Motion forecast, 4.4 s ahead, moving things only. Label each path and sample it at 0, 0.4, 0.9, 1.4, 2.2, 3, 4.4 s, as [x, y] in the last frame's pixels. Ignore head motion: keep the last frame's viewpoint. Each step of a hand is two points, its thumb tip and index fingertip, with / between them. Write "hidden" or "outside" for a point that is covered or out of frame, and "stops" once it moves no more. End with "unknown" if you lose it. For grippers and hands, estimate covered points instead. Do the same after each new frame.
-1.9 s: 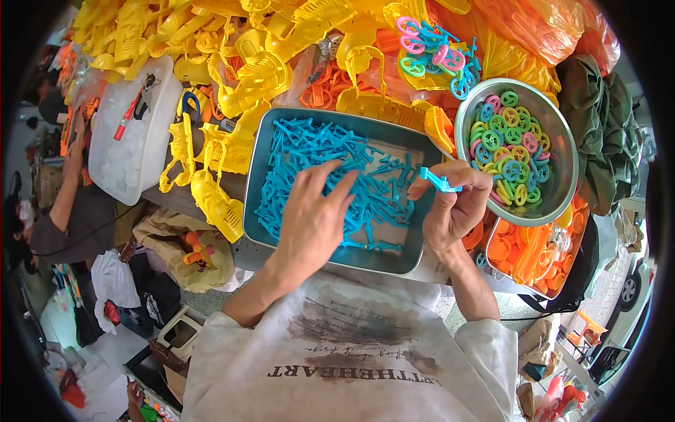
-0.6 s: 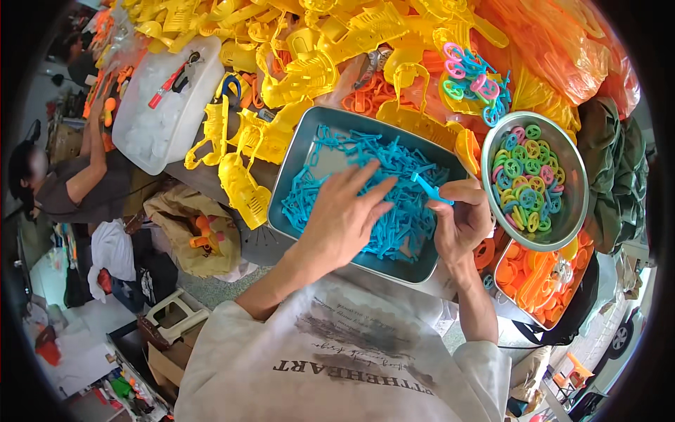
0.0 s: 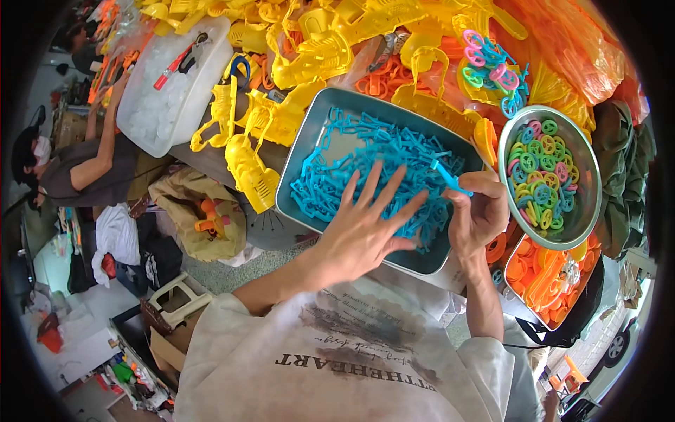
blue plastic toy bicycle frame: [450, 179] [449, 180] [448, 178] [440, 176] [410, 188] [425, 183] [423, 178]
left hand: [406, 239]/[426, 197] [320, 204]/[355, 186] [358, 196]/[376, 178] [375, 188]/[379, 178] [406, 167]/[407, 159] [409, 177]/[412, 166] [411, 169]/[415, 154]
right hand: [444, 188]/[463, 185] [442, 189]/[462, 186] [442, 189]/[462, 184] [435, 188]/[459, 181] [421, 195]/[429, 186] [419, 190]/[431, 184] [425, 187]/[434, 183]

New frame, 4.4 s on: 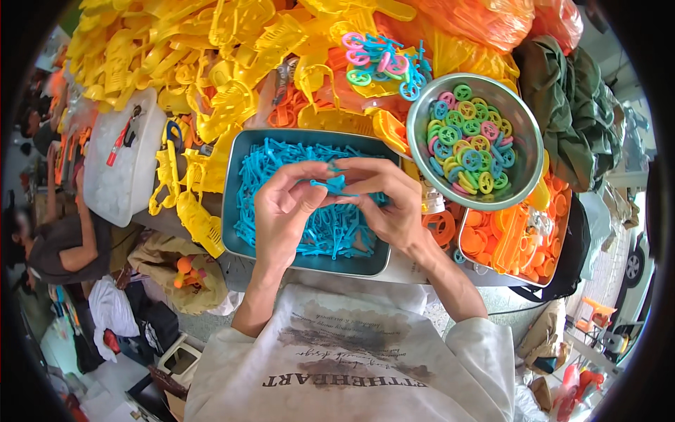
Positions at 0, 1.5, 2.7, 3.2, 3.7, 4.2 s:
blue plastic toy bicycle frame: [340, 188] [355, 177] [347, 180] [347, 179] [345, 178] [346, 185]
blue plastic toy bicycle fork: [325, 185] [317, 194] [337, 182] [340, 181] [339, 183] [340, 188]
left hand: [324, 183]/[324, 169] [318, 206]/[313, 194] [331, 193]/[326, 182] [333, 194]/[329, 183] [335, 194]/[332, 179] [329, 200]/[328, 189]
right hand: [347, 195]/[352, 189] [350, 185]/[346, 174] [350, 190]/[342, 197] [352, 189]/[342, 195] [350, 186]/[344, 194] [347, 195]/[348, 203]

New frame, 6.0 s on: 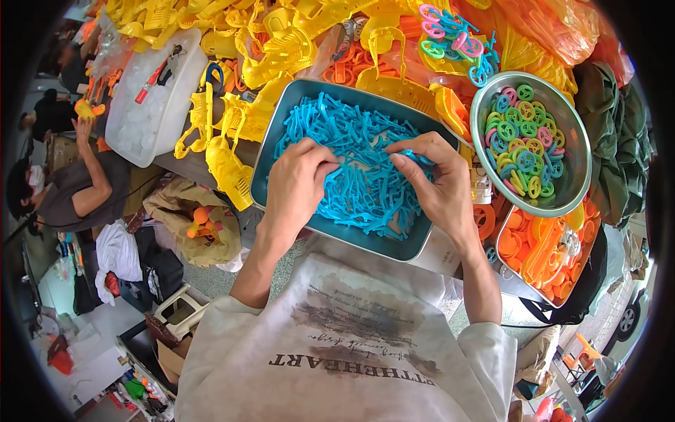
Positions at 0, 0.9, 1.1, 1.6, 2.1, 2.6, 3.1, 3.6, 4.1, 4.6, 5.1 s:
blue plastic toy bicycle frame: [411, 156] [402, 157] [401, 157] hidden hidden hidden [406, 169] [411, 158] [392, 152] hidden hidden
blue plastic toy handlebar: hidden [405, 148] [403, 146] [406, 148] [402, 150] [394, 147] [385, 145] [388, 146] [389, 147] [385, 160] [379, 173]
left hand: [330, 166]/[333, 158] [390, 155]/[393, 141] [390, 159]/[394, 144] [392, 164]/[397, 148] [390, 166]/[394, 150] [383, 169]/[395, 151] [379, 170]/[394, 151] [386, 182]/[392, 139] [384, 174]/[398, 128] [392, 157]/[402, 145] [386, 154]/[410, 152]
right hand: [398, 158]/[393, 146] [394, 170]/[390, 159] [394, 171]/[394, 161] [396, 173]/[395, 164] [393, 173]/[394, 165] [386, 178]/[390, 173] [387, 178]/[393, 142] [391, 170]/[395, 128] [390, 164]/[386, 156] [398, 165]/[391, 168] [398, 172]/[393, 177]

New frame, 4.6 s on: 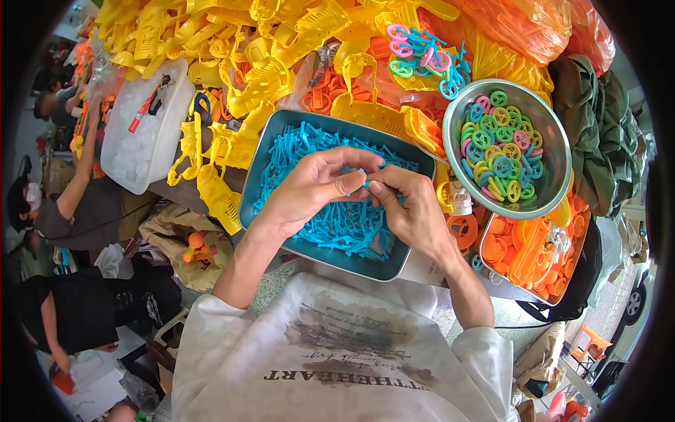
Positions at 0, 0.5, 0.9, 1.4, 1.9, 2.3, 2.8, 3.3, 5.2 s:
blue plastic toy bicycle frame: hidden hidden hidden hidden hidden hidden hidden [359, 153] [392, 168]
blue plastic toy handlebar: [363, 179] [358, 193] [359, 193] [359, 191] [361, 186] [360, 185] [375, 151] [378, 149] [405, 158]
left hand: [367, 177]/[378, 164] [360, 175]/[388, 170] [358, 172]/[387, 173] [359, 173]/[375, 183] [359, 175]/[382, 184] [357, 176]/[382, 180] [359, 151]/[377, 156] [350, 151]/[354, 134] [373, 162]/[379, 148]
right hand: [376, 183]/[370, 187] [377, 190]/[372, 195] [376, 190]/[370, 194] [374, 184]/[354, 176] [374, 186]/[360, 182] [373, 186]/[359, 186] [383, 162]/[368, 174] [383, 175]/[371, 142] [388, 169]/[378, 171]

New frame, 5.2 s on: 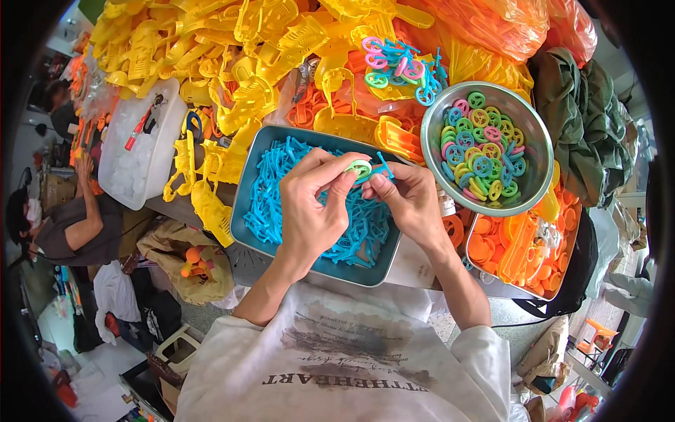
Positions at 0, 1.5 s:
blue plastic toy handlebar: [385, 166] [369, 152]
right hand: [369, 177]/[360, 180] [363, 160]/[347, 165]

